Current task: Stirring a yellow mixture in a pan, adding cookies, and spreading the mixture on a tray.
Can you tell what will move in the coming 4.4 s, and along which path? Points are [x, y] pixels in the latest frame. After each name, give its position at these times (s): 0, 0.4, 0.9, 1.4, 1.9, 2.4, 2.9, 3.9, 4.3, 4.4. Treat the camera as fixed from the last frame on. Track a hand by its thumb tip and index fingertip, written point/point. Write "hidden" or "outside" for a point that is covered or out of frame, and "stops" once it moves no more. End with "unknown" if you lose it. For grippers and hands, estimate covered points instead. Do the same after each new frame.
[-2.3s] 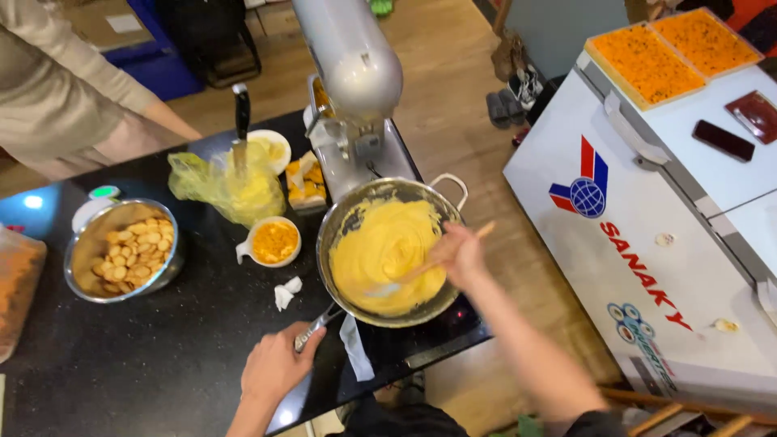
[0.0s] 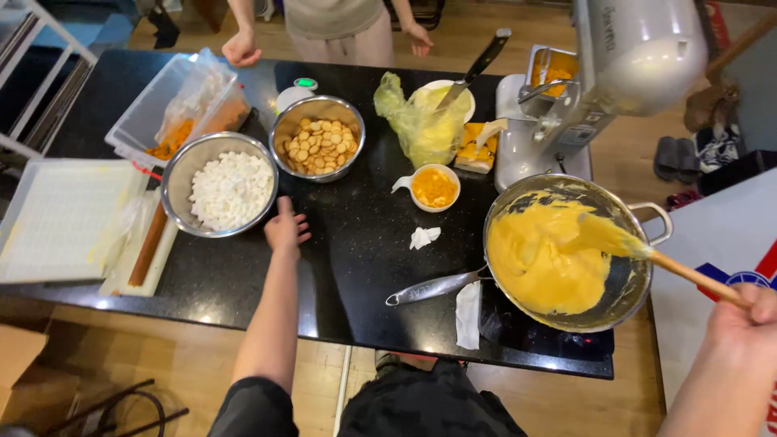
wooden-handled silicone spatula: [674, 267] [704, 314] [684, 310] [690, 320] [678, 322] [687, 312] [651, 297] [545, 331] [562, 279] [588, 280]
steel cookie bowl: [317, 138] [316, 148] [469, 161] [586, 173] [430, 154] [326, 159] [303, 85] stops
left hand: [283, 196]/[295, 210] [303, 176]/[293, 183] [404, 189]/[400, 200] [519, 194]/[512, 214] [373, 195]/[374, 207] [306, 197]/[308, 197] [409, 224]/[402, 236] [498, 321]/[480, 342] [498, 318]/[477, 323] [497, 316]/[476, 317]
right hand: outside outside outside/[725, 341] outside/[733, 361] outside/[722, 359] [740, 311]/[734, 331] [682, 324]/[685, 327] [538, 325]/[547, 334] [566, 278]/[579, 298] [589, 279]/[591, 304]

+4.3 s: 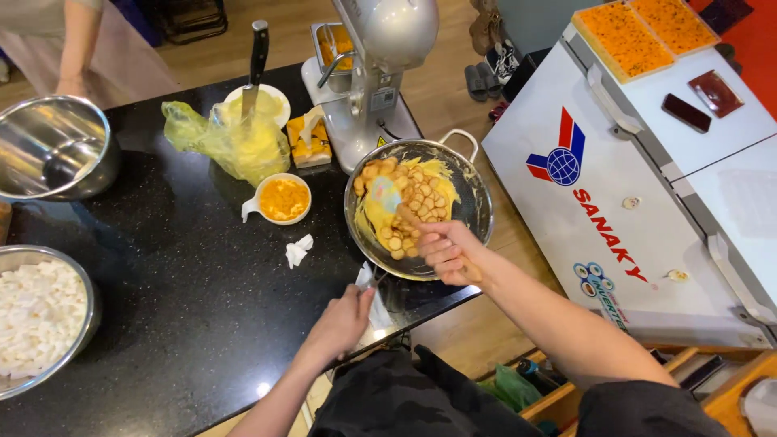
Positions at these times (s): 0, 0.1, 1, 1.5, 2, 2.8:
wooden-handled silicone spatula: [419, 226] [437, 217] [483, 203] [452, 256] [443, 224] [432, 247]
left hand: [377, 291]/[368, 301] [375, 289]/[364, 298] [363, 293]/[340, 303] [354, 292]/[330, 301] [354, 289]/[330, 305] [357, 288]/[334, 297]
right hand: [421, 223]/[437, 234] [438, 215]/[447, 235] [481, 202]/[482, 220] [460, 269]/[479, 286] [445, 235]/[451, 255] [427, 246]/[450, 281]

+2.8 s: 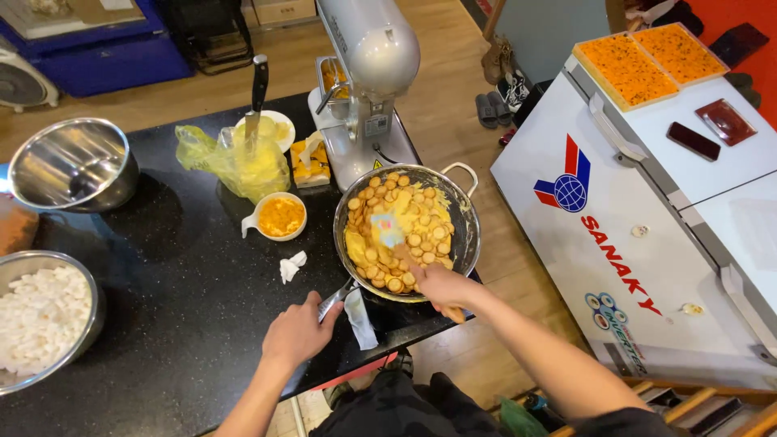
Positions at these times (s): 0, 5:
wooden-handled silicone spatula: [414, 266] [531, 322]
left hand: [339, 303]/[318, 312] [456, 200]/[463, 182]
right hand: [409, 265]/[431, 300] [562, 349]/[551, 340]

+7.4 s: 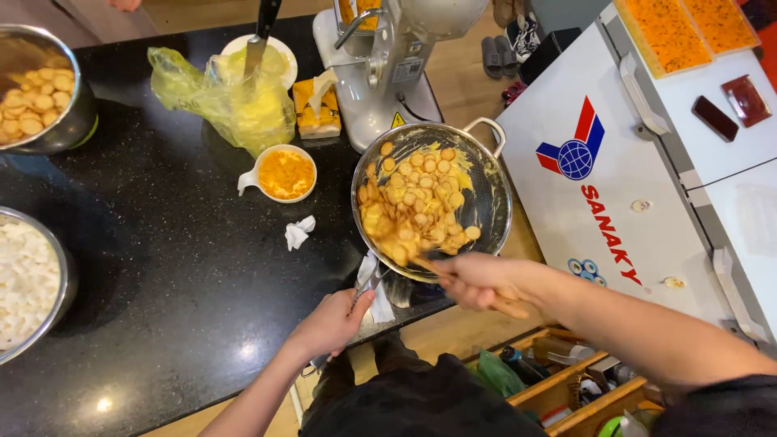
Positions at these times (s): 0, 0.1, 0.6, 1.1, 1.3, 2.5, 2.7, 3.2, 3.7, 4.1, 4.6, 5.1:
wooden-handled silicone spatula: [447, 274] [439, 265] [477, 221] [492, 257] [458, 218] [426, 220] [464, 254] [452, 214] [500, 196] [489, 247] [499, 237] [516, 251]
right hand: [436, 268]/[454, 284] [428, 255]/[444, 267] [472, 233]/[475, 243] [490, 261]/[463, 242] [455, 221]/[466, 228] [425, 229]/[416, 217] [491, 260]/[443, 237] [474, 236]/[433, 193] [508, 206]/[474, 184] [488, 247]/[499, 259] [523, 260]/[486, 220] [535, 264]/[491, 234]

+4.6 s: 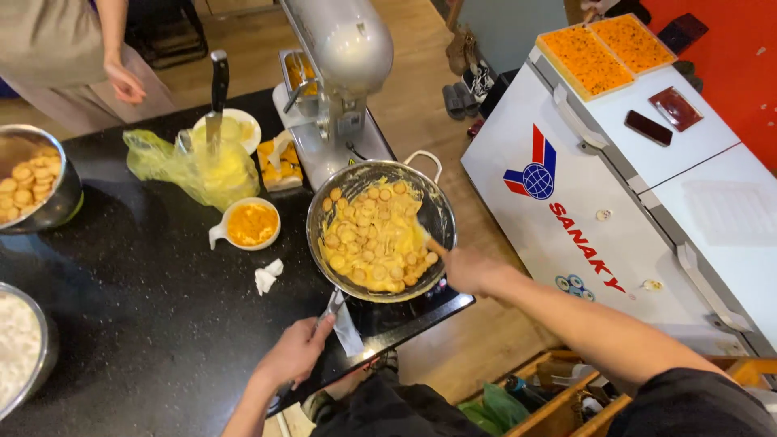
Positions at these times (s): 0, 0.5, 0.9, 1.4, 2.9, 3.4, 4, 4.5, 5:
wooden-handled silicone spatula: [444, 254] [463, 265] [415, 295] [404, 248] [448, 230] [444, 273] [417, 178] [372, 185] [446, 189]
left hand: [335, 317]/[318, 345] [337, 317]/[328, 346] [339, 318]/[327, 345] [333, 315]/[322, 342] [335, 315]/[318, 344] [338, 316]/[322, 344] [313, 325]/[289, 337] [305, 324]/[284, 336] [305, 321]/[286, 337]
right hand: [467, 271]/[434, 240] [481, 274]/[442, 253] [408, 292]/[423, 304] [394, 246]/[403, 262] [448, 239]/[430, 212] [427, 275]/[457, 292] [415, 179]/[430, 183] [378, 192]/[391, 190] [449, 193]/[476, 187]

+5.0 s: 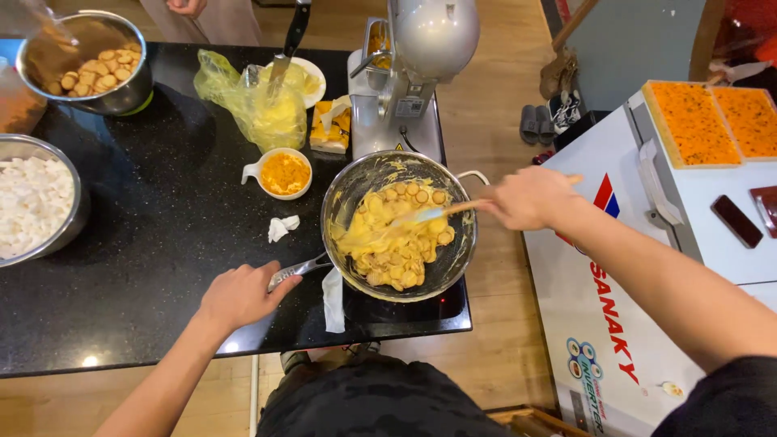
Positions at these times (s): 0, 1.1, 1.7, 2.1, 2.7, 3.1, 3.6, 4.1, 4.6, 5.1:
wooden-handled silicone spatula: [480, 203] [447, 222] [468, 212] [458, 244] [468, 267] [419, 301] [365, 262] [420, 261] [430, 251] [397, 254]
left hand: [295, 279]/[274, 287] [299, 275]/[273, 283] [301, 275]/[279, 292] [302, 275]/[275, 289] [306, 281]/[279, 295] [311, 291]/[296, 304] stops
right hand: [480, 208]/[512, 213] [466, 231]/[446, 218] [476, 219]/[464, 214] [459, 244]/[456, 239] [487, 283]/[473, 281] [406, 293]/[417, 318] [364, 246]/[370, 262] [412, 252]/[411, 288] [409, 225]/[432, 281] [395, 262]/[404, 271]

